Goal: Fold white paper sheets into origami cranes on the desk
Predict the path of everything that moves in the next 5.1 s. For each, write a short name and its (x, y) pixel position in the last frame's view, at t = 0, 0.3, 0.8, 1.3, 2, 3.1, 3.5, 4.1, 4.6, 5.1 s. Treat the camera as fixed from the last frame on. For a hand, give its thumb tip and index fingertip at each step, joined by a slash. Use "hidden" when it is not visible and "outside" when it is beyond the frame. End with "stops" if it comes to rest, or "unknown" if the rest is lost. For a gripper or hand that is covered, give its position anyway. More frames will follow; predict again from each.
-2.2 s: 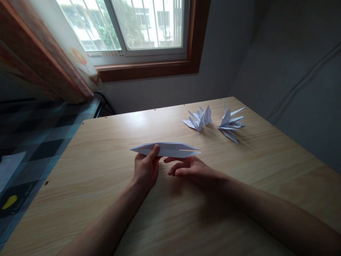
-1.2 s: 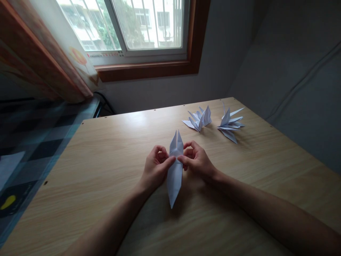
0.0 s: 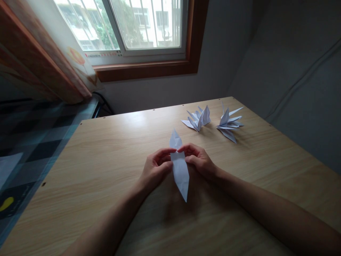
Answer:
white paper origami crane: (178, 162) (179, 162) (178, 160) (177, 159) (177, 157) (175, 149) stops
left hand: (174, 166)/(176, 153) (173, 165)/(175, 152) (176, 159)/(173, 158) (175, 158)/(166, 159) (172, 156)/(175, 153) (176, 158)/(166, 159) (181, 164)/(175, 158) (180, 162)/(178, 159) (174, 156)/(170, 157) (175, 160)/(168, 155)
right hand: (186, 162)/(180, 153) (186, 161)/(180, 153) (181, 160)/(182, 157) (179, 159)/(182, 148) (182, 163)/(173, 155) (178, 159)/(181, 147) (175, 168)/(178, 160) (175, 166)/(177, 157) (178, 159)/(184, 155) (180, 156)/(186, 152)

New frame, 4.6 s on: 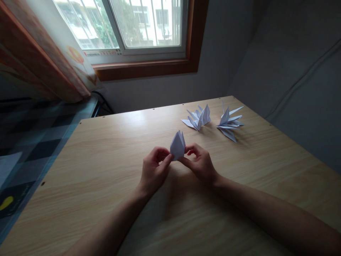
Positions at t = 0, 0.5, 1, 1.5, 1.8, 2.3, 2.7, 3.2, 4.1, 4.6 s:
white paper origami crane: (177, 147) (177, 148) (174, 156) (177, 161) (176, 161) (174, 160) (175, 160) (175, 163) stops
left hand: (174, 156)/(169, 156) (175, 159)/(168, 155) (177, 159)/(173, 154) (180, 165)/(181, 158) (179, 163)/(179, 158) (177, 159)/(175, 159) (178, 160)/(174, 156) (178, 161)/(172, 154) (182, 174)/(178, 172) (177, 167)/(176, 174)
right hand: (178, 158)/(184, 154) (180, 156)/(186, 151) (181, 159)/(183, 158) (185, 158)/(186, 150) (185, 158)/(188, 155) (181, 160)/(182, 158) (180, 159)/(186, 151) (179, 157)/(183, 161) (180, 174)/(183, 168) (181, 167)/(183, 170)

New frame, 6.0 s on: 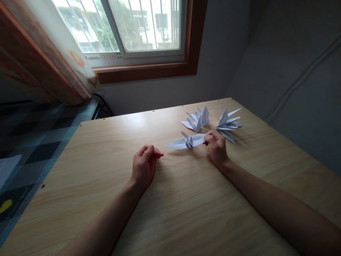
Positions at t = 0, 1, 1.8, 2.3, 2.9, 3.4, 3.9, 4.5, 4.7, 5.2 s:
white paper origami crane: (188, 142) (211, 126) (211, 126) (211, 126) (206, 124) (167, 149) (170, 147) (170, 153) (170, 159) (171, 150)
left hand: (155, 146)/(155, 153) (98, 138)/(114, 135) (176, 237)/(178, 179) (160, 185)/(164, 167) (168, 149)/(166, 146) (176, 158)/(171, 152) (175, 157)/(174, 155) (171, 155)/(161, 152) (167, 150)/(160, 151) (175, 158)/(173, 149)
right hand: (205, 136)/(206, 142) (252, 120)/(248, 123) (210, 233)/(184, 180) (207, 160)/(208, 149) (201, 132)/(201, 132) (173, 165)/(167, 145) (176, 162)/(179, 156) (178, 162)/(180, 156) (179, 165)/(179, 159) (177, 160)/(179, 151)

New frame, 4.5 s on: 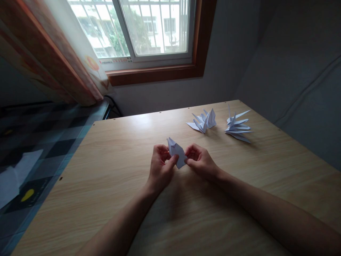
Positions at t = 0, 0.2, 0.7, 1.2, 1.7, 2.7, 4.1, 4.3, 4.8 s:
white paper origami crane: (177, 153) (177, 159) (178, 151) (179, 155) (184, 155) (181, 153) (179, 157) stops
left hand: (177, 156)/(168, 152) (173, 151)/(167, 151) (181, 158)/(179, 149) (183, 163)/(187, 159) (185, 164)/(181, 162) (181, 162)/(180, 145) (181, 156)/(180, 159) (183, 158)/(181, 158) (184, 159)/(182, 159)
right hand: (184, 162)/(186, 157) (185, 166)/(185, 160) (183, 161)/(185, 152) (185, 155)/(188, 153) (187, 152)/(192, 151) (186, 156)/(188, 157) (183, 165)/(184, 164) (184, 162)/(185, 161) (183, 162)/(187, 160)

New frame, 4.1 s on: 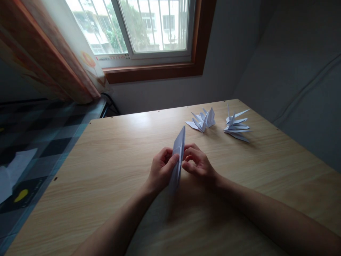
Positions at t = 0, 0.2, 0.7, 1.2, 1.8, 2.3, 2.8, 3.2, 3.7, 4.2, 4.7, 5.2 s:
white paper origami crane: (178, 156) (179, 155) (180, 158) (180, 158) (182, 160) (183, 163) (181, 164) (181, 167) (181, 166) (179, 165) (180, 162) (182, 161)
left hand: (180, 156)/(178, 158) (182, 157)/(180, 157) (183, 158)/(181, 159) (184, 160)/(182, 159) (184, 162)/(182, 162) (183, 164)/(174, 162) (183, 165)/(183, 158) (183, 166)/(178, 157) (182, 165)/(177, 158) (182, 168)/(181, 157) (182, 160)/(177, 155) (186, 161)/(186, 152)
right hand: (182, 165)/(183, 163) (183, 161)/(184, 160) (182, 162)/(186, 159) (182, 161)/(187, 160) (184, 161)/(188, 160) (185, 165)/(189, 154) (183, 168)/(189, 155) (179, 169)/(188, 156) (180, 166)/(188, 154) (179, 169)/(187, 155) (181, 162)/(189, 153) (182, 160)/(191, 153)

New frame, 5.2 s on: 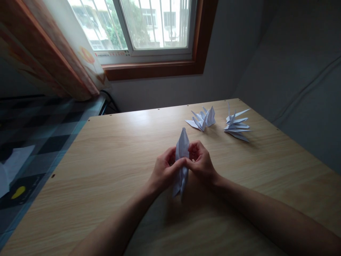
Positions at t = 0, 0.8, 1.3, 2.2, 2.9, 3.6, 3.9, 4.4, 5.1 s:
white paper origami crane: (182, 159) (179, 153) (178, 152) (179, 153) (175, 153) (177, 154) (177, 156) (178, 154) (180, 145)
left hand: (185, 160)/(185, 151) (178, 156)/(173, 146) (178, 155)/(168, 152) (178, 159)/(176, 148) (181, 156)/(172, 149) (173, 159)/(170, 141) (176, 166)/(177, 150) (174, 163)/(172, 152) (172, 150)/(166, 144)
right hand: (181, 159)/(190, 151) (182, 154)/(186, 146) (185, 151)/(185, 147) (183, 151)/(189, 144) (182, 157)/(185, 151) (182, 157)/(179, 151) (181, 158)/(182, 155) (183, 155)/(183, 152) (186, 150)/(189, 144)

